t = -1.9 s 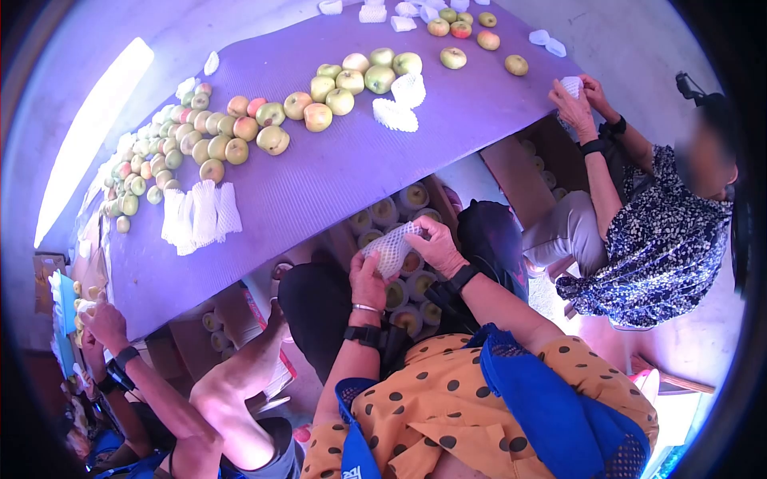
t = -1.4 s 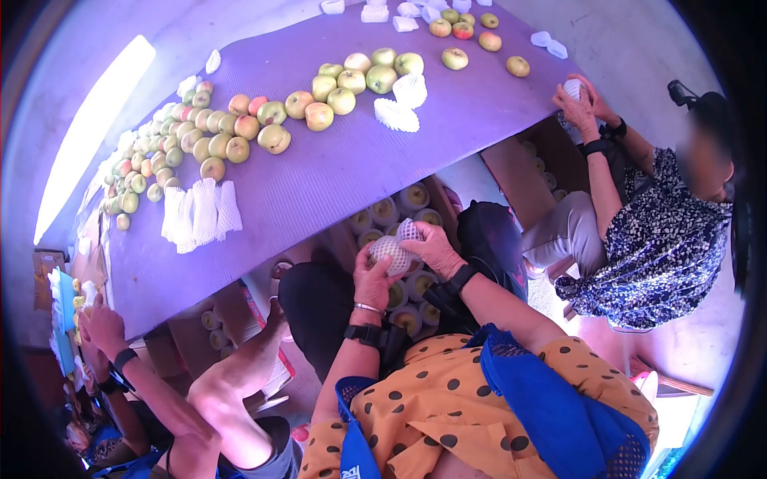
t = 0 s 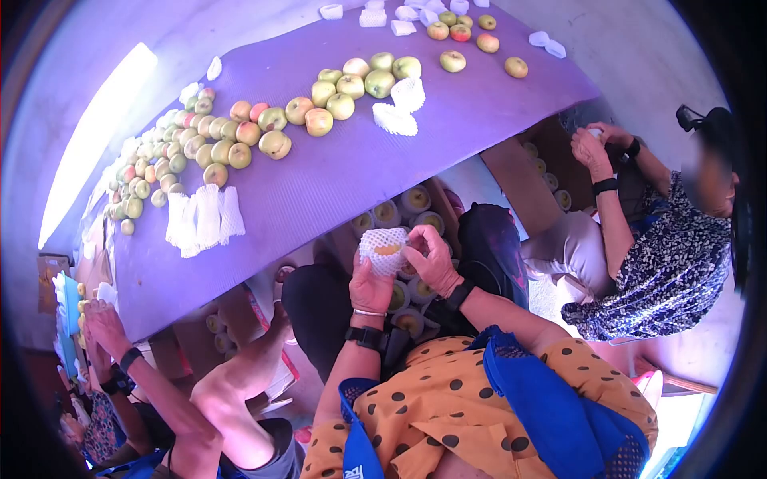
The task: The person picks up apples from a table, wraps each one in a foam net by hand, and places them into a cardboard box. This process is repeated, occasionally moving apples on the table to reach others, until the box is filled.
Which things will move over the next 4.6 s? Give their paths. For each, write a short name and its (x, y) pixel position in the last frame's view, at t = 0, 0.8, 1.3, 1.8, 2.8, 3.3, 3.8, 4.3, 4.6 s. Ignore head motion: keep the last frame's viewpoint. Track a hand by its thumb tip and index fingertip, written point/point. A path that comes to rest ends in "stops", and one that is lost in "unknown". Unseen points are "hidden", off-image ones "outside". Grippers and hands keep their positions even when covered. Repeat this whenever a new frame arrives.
yellow-orange apple: (383, 251) (404, 279) (398, 273) (382, 276) (429, 252) (393, 263) (379, 278) stops
white foam net: (382, 251) (400, 282) (398, 276) (381, 280) (429, 254) (393, 263) (379, 278) stops
left hand: (365, 260)/(370, 239) (384, 281)/(390, 257) (378, 280)/(382, 257) (356, 272)/(377, 259) (341, 272)/(358, 271) (400, 310)/(395, 301) (400, 320)/(397, 306) (402, 318)/(398, 307) (400, 313)/(397, 307)
right hand: (406, 253)/(411, 244) (421, 251)/(417, 253) (418, 251)/(413, 254) (410, 275)/(408, 270) (433, 245)/(433, 234) (392, 261)/(396, 246) (378, 278)/(383, 260) (385, 286)/(385, 264) (387, 286)/(383, 263)

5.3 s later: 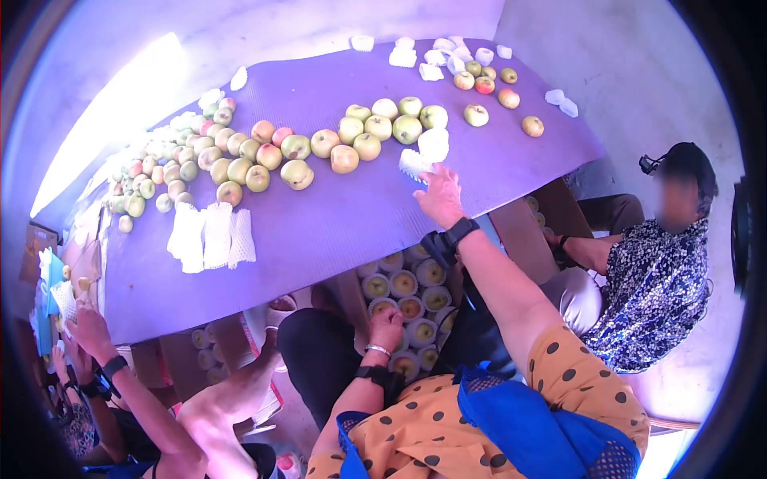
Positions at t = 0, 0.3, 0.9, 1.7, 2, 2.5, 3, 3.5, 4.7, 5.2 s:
white foam net: (415, 165) (394, 236) (401, 307) (407, 308) (409, 300) (406, 318) (410, 313) (394, 308) hidden hidden
left hand: (400, 314)/(399, 313) (376, 301)/(383, 297) (390, 310)/(390, 306) (399, 310)/(402, 307) (391, 308)/(397, 301) (374, 308)/(391, 293) (415, 319)/(407, 299) (394, 304)/(394, 299) (416, 319)/(414, 338) (371, 303)/(385, 317)
right hand: (423, 188)/(423, 177) (422, 236)/(413, 230) (413, 322)/(410, 308) (418, 312)/(416, 309) (427, 294)/(418, 288) (421, 301)/(411, 306) (423, 294)/(414, 297) (397, 344)/(385, 327) (394, 333)/(395, 331) (390, 330)/(389, 325)

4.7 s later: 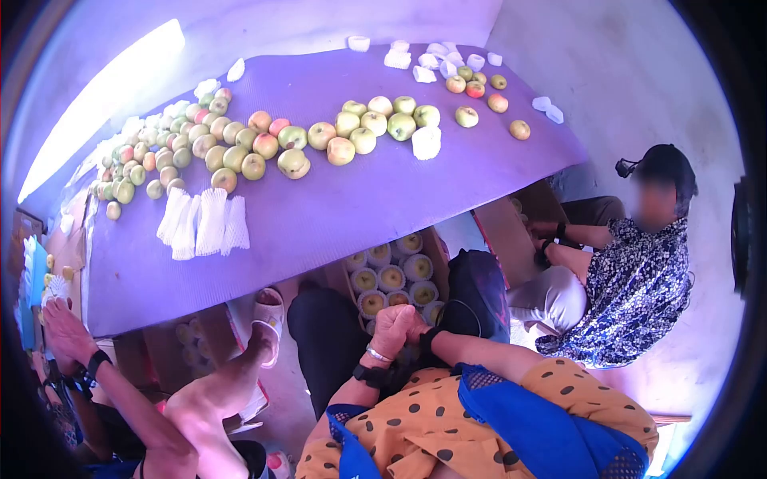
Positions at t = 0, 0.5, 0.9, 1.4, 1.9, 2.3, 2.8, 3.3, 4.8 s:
white foam net: hidden hidden (393, 302) (377, 295) (371, 284) (365, 282) (364, 283) (375, 284) (390, 282)
green apple: (294, 164) (294, 164) (294, 164) (294, 164) (290, 162) (302, 180) (366, 222) (401, 278) (387, 289)
left hand: (410, 308)/(408, 327) (367, 291)/(381, 306) (387, 299)/(388, 292) (363, 290)/(364, 291) (357, 282)/(355, 281) (351, 279)/(351, 279) (361, 283)/(356, 284) (374, 286)/(368, 290) (396, 292)/(381, 280)
right hand: (385, 325)/(385, 324) (380, 323)/(379, 318) (388, 308)/(389, 304) (408, 275)/(414, 258) (294, 175)/(288, 154) (296, 187)/(297, 166) (374, 219)/(356, 213) (418, 280)/(395, 272) (397, 301)/(395, 271)

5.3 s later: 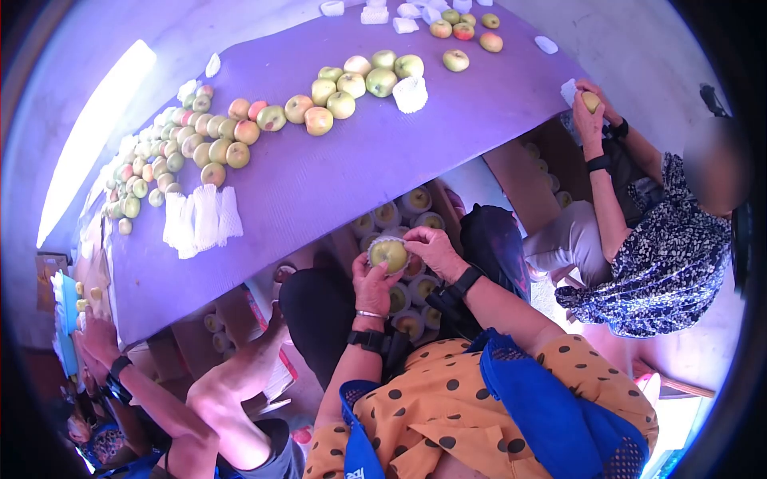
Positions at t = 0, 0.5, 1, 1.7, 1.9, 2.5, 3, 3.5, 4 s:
white foam net: (387, 253) (383, 254) (382, 256) (394, 258) (395, 259) (387, 255) (373, 254) (391, 256) (407, 264)
green apple: (387, 255) (383, 256) (380, 261) (389, 264) (391, 264) (387, 258) (373, 255) (391, 257) (411, 261)
left hand: (382, 263)/(373, 253) (379, 263)/(366, 254) (378, 260)/(366, 254) (372, 259)/(378, 251) (373, 261)/(380, 251) (383, 265)/(376, 255) (355, 263)/(367, 247) (379, 266)/(374, 243) (391, 269)/(393, 245)
right hand: (408, 243)/(405, 238) (405, 246)/(402, 243) (400, 259)/(398, 240) (402, 252)/(407, 245) (402, 253)/(405, 243) (393, 267)/(387, 257) (392, 275)/(396, 268) (405, 255)/(406, 236) (419, 229)/(416, 230)

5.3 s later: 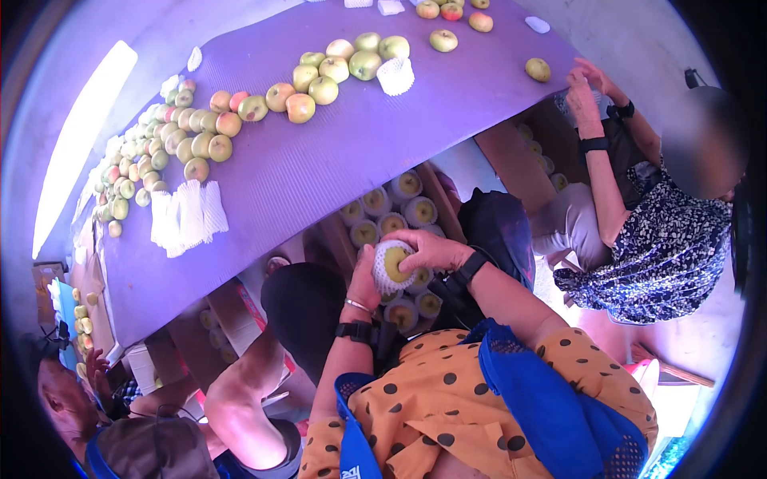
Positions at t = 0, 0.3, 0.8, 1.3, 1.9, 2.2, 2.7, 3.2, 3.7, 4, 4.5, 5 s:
white foam net: (393, 266) (415, 212) (404, 243) (401, 250) stops
green apple: (397, 263) (416, 211) (404, 243) (402, 250) stops
white foam net: (395, 75) (395, 75) (395, 75) (395, 75) (395, 75) (395, 75) (395, 73) (375, 229) (382, 248) (384, 253) (387, 252) (383, 232)
left hand: (367, 244)/(395, 242) (326, 254)/(343, 254) (344, 250)/(355, 252) (346, 249)/(357, 251) (347, 250)/(358, 252) (347, 249)/(357, 250) (351, 246)/(363, 248) (344, 246)/(349, 242) (373, 252)/(373, 247) (371, 251)/(373, 248) (355, 249)/(367, 241) (350, 249)/(362, 237)
right hand: (403, 271)/(384, 245) (416, 213)/(420, 195) (404, 246)/(408, 225) (403, 252)/(402, 229) (401, 252)/(398, 234) (393, 234)/(395, 229) (388, 105)/(387, 91) (398, 213)/(393, 212) (388, 254)/(389, 244) (386, 255)/(386, 244) (406, 226)/(395, 226) (403, 238)/(395, 234)

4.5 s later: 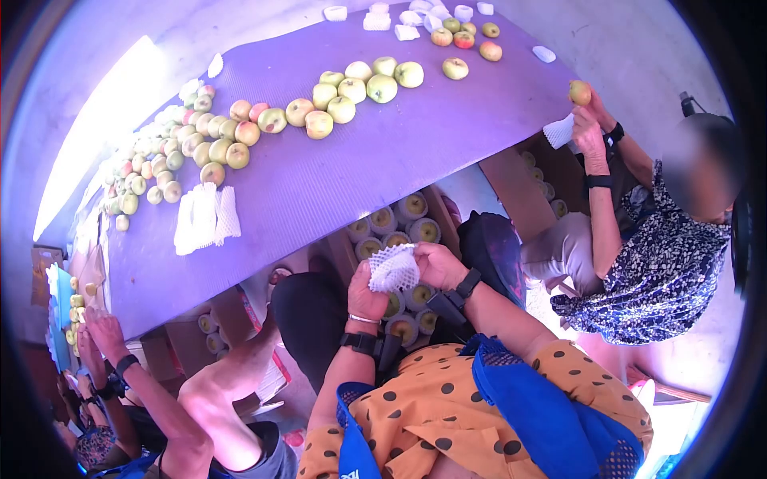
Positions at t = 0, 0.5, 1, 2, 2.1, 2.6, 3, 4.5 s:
white foam net: (393, 268) (391, 249) (397, 247) (378, 280) (379, 282) hidden hidden (375, 270)
left hand: (364, 264)/(376, 257) (360, 263)/(372, 253) (378, 265)/(386, 255) (374, 262)/(376, 261) (372, 261)/(377, 263) (428, 294)/(422, 305) (425, 291)/(421, 305) (356, 262)/(357, 263)
right hand: (413, 245)/(402, 245) (409, 256)/(402, 253) (394, 267)/(386, 252) (387, 307)/(384, 304) (382, 300)/(380, 293) (393, 293)/(392, 295) (389, 298)/(390, 296) (391, 285)/(396, 258)

